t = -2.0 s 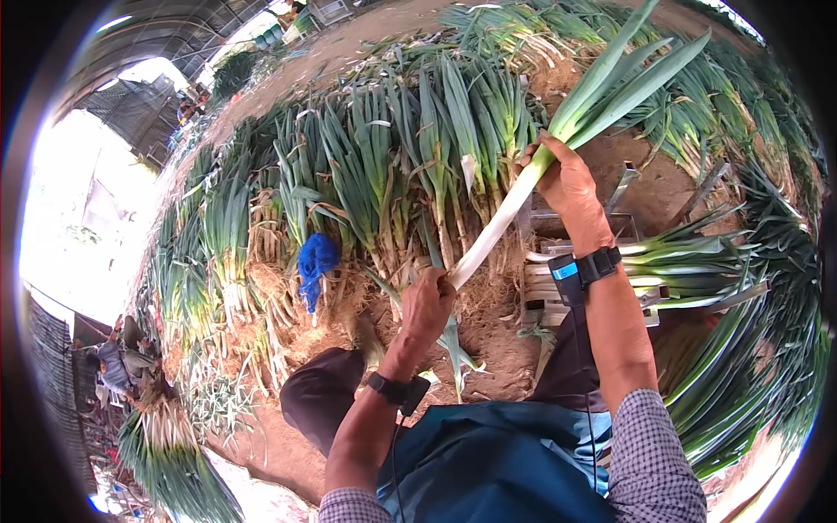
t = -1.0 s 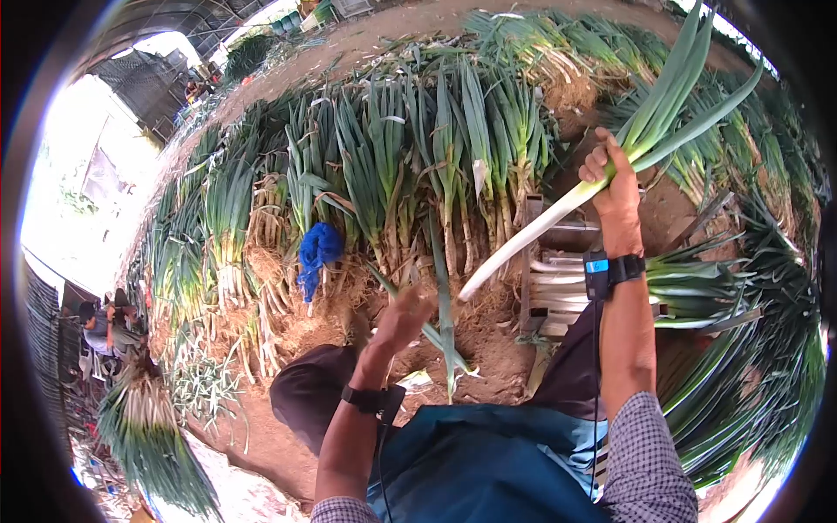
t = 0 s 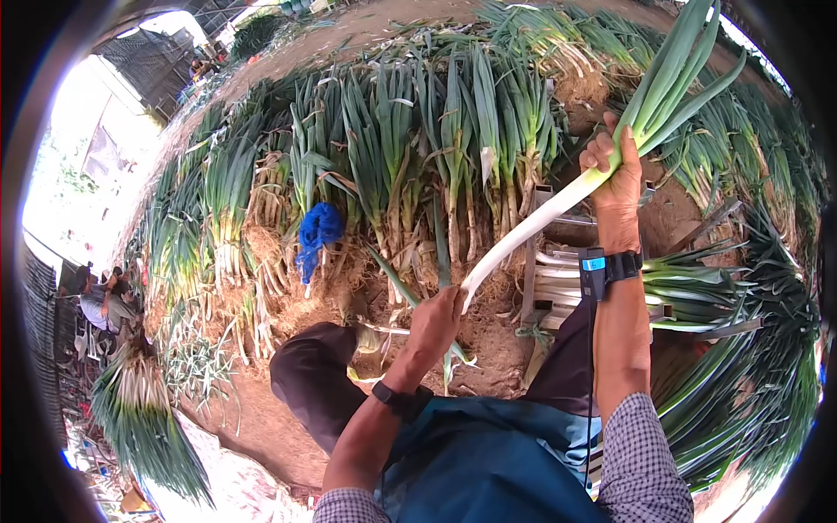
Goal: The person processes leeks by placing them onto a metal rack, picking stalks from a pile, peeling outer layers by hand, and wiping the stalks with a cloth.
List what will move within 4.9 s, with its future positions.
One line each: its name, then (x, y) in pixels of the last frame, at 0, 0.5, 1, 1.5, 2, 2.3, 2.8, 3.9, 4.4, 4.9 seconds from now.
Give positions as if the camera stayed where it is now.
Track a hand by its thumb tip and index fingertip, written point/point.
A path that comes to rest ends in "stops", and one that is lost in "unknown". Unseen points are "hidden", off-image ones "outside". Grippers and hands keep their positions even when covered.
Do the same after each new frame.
long white-stemmed leek: (585, 184) (579, 188) (577, 192) (573, 188) (558, 190) (559, 189) (560, 180) (585, 190) (594, 193) (596, 197)
left hand: (461, 297)/(457, 296) (459, 302)/(456, 295) (461, 299)/(461, 295) (450, 315)/(450, 309) (459, 318)/(456, 313) (453, 311)/(447, 306) (443, 299)/(446, 297) (441, 280)/(441, 271) (450, 298)/(451, 274) (454, 303)/(455, 285)
right hand: (630, 129)/(607, 116) (615, 130)/(593, 119) (615, 131)/(592, 120) (614, 131)/(590, 111) (592, 127)/(573, 116) (592, 128)/(573, 116) (572, 134)/(567, 133) (619, 141)/(607, 141) (623, 140)/(614, 138) (628, 137)/(610, 120)

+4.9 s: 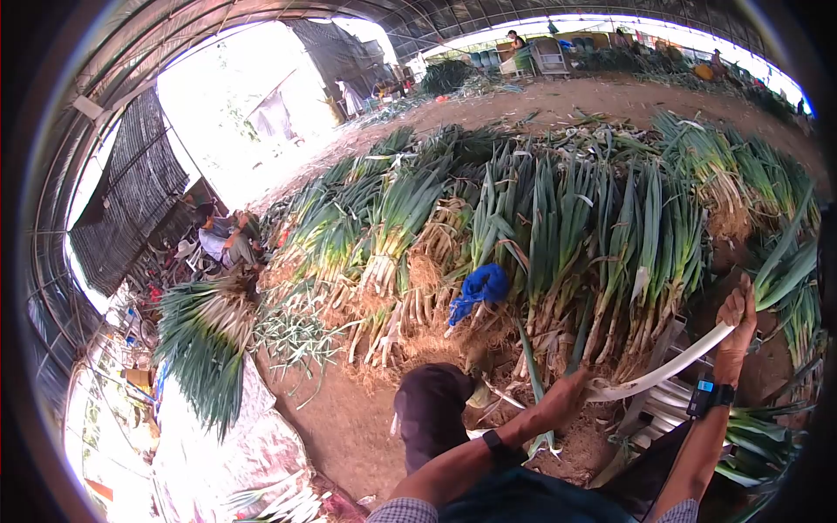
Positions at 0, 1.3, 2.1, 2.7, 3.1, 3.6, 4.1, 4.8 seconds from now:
long white-stemmed leek: (715, 336) (719, 329) (694, 349) (710, 308) (693, 320) (693, 317) (689, 329) (706, 334)
left hand: (586, 389)/(593, 375) (583, 406)/(588, 400) (599, 416)/(602, 423) (564, 390)/(575, 407) (570, 398)/(571, 400) (558, 405)/(558, 396) (569, 402)/(568, 391) (598, 429)/(598, 417)
right hand: (751, 290)/(742, 273) (740, 291)/(736, 293) (721, 293)/(719, 296) (744, 289)/(731, 281) (731, 292)/(726, 286) (725, 293)/(721, 288) (723, 291)/(727, 291) (732, 287)/(725, 293)

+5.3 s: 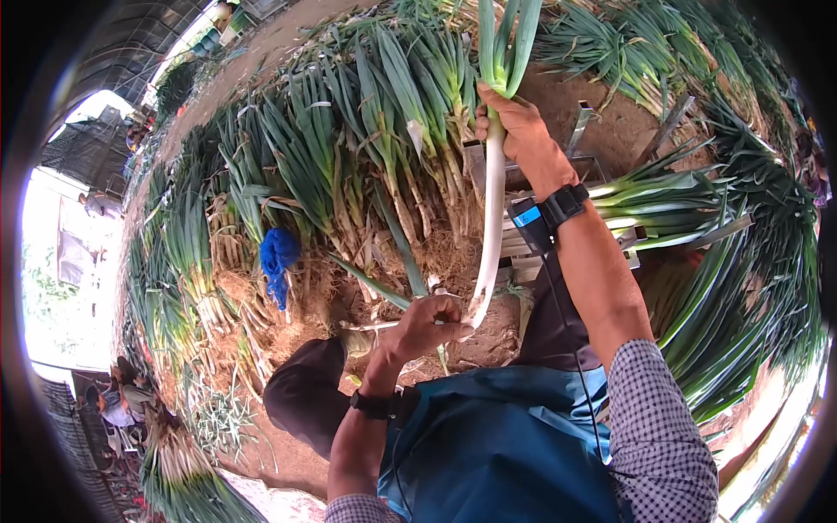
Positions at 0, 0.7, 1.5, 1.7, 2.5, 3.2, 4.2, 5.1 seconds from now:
long white-stemmed leek: (496, 157) (502, 139) (496, 142) (469, 135) (437, 156) (532, 105) (429, 118) (371, 127)
blue cloth: (277, 256) (277, 256) (284, 251) (281, 257) (402, 266) (305, 372) (384, 193) (368, 189)
left hand: (469, 329)/(453, 323) (423, 342)/(422, 332) (272, 251)/(275, 266) (265, 259)/(270, 262) (422, 213)/(404, 199) (286, 325)/(281, 325) (318, 212)/(335, 191) (305, 196)/(317, 173)
right hand: (481, 87)/(482, 97) (509, 77)/(516, 81) (504, 102)/(507, 104) (482, 97)/(478, 101) (455, 85)/(458, 90) (570, 54)/(573, 65) (476, 81)/(477, 85) (429, 85)/(430, 90)

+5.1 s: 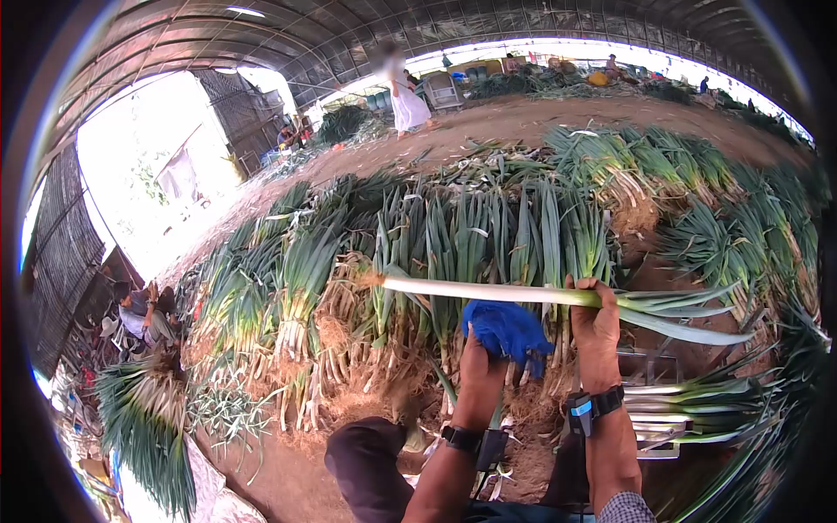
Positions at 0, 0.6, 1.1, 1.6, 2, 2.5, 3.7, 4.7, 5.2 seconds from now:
long white-stemmed leek: (549, 295) (522, 312) (612, 316) (653, 315) (719, 345) (685, 361) (664, 381) (664, 365) (664, 365)
blue cloth: (506, 329) (490, 305) (348, 319) (363, 357) stops
forked loose green leek leaves: (447, 386) (447, 386) (447, 386) (447, 386) (447, 386) (447, 386) (447, 386) (447, 386) (463, 360)
left hand: (479, 318)/(494, 306) (458, 288)/(473, 282) (329, 305)/(341, 302) (474, 366)/(464, 324) (610, 362)/(613, 350) (593, 370)/(588, 366) (583, 388)/(580, 384) (475, 413)/(456, 419) (476, 422)/(473, 421)
right hand: (598, 283)/(596, 287) (563, 297)/(560, 297) (638, 294)/(638, 296) (683, 298)/(688, 291) (771, 325)/(766, 325) (716, 361)/(713, 367) (684, 390)/(684, 383) (564, 369)/(568, 355) (541, 391)/(543, 378)

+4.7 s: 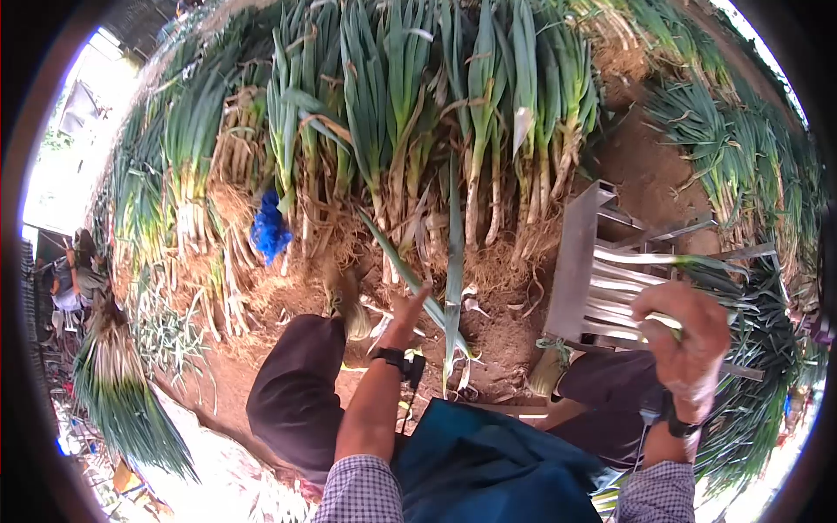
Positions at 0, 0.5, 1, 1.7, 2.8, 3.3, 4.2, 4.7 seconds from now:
forked loose green leek leaves: (447, 320) (432, 289) (375, 327) (388, 281) hidden hidden hidden hidden
unpeeled leek with brownish stem: (479, 150) (479, 150) (479, 150) (479, 150) (479, 150) (470, 142) (424, 155) (415, 144)
left hand: (431, 286)/(405, 290) (436, 303)/(431, 300) (400, 362)/(392, 354) (408, 315)/(394, 305) (488, 232)/(463, 228) (473, 230)/(460, 224) (462, 269)/(448, 259) (475, 256)/(468, 254)
right hand: (637, 322)/(650, 298) (561, 312)/(567, 293) (546, 323)/(549, 304) (569, 327)/(570, 307) (602, 336)/(607, 328) (601, 346)/(597, 322) (583, 341)/(579, 319) (569, 342)/(574, 329)

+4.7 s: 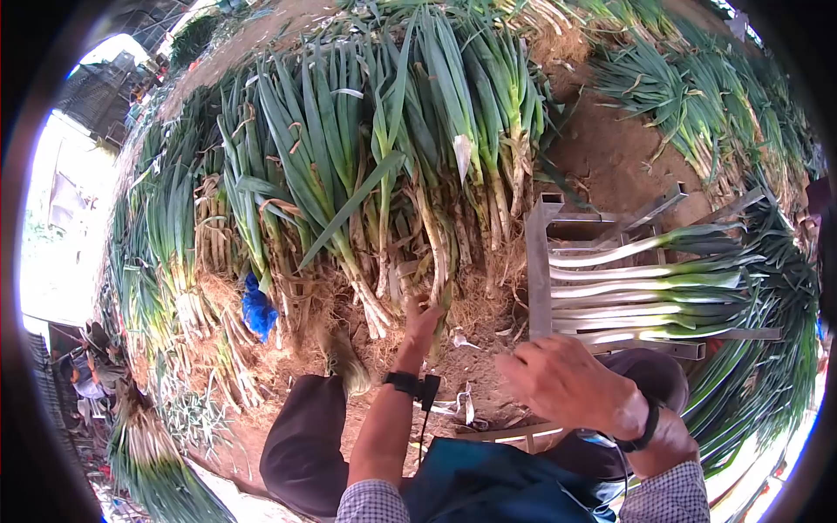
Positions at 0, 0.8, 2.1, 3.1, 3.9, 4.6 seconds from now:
unpeeled leek with light green leaves: (425, 209) (347, 230) (366, 262) (189, 369) (186, 367) (397, 372)
left hand: (442, 300)/(436, 298) (390, 301)/(383, 282) (398, 322)/(403, 331) (381, 418)/(383, 409) (369, 428)/(373, 398) (403, 424)/(380, 397)
right hand: (516, 384)/(518, 371) (453, 301)/(465, 296) (414, 369)/(417, 365) (259, 293)/(262, 267) (331, 299)/(320, 305) (450, 209)/(438, 200)

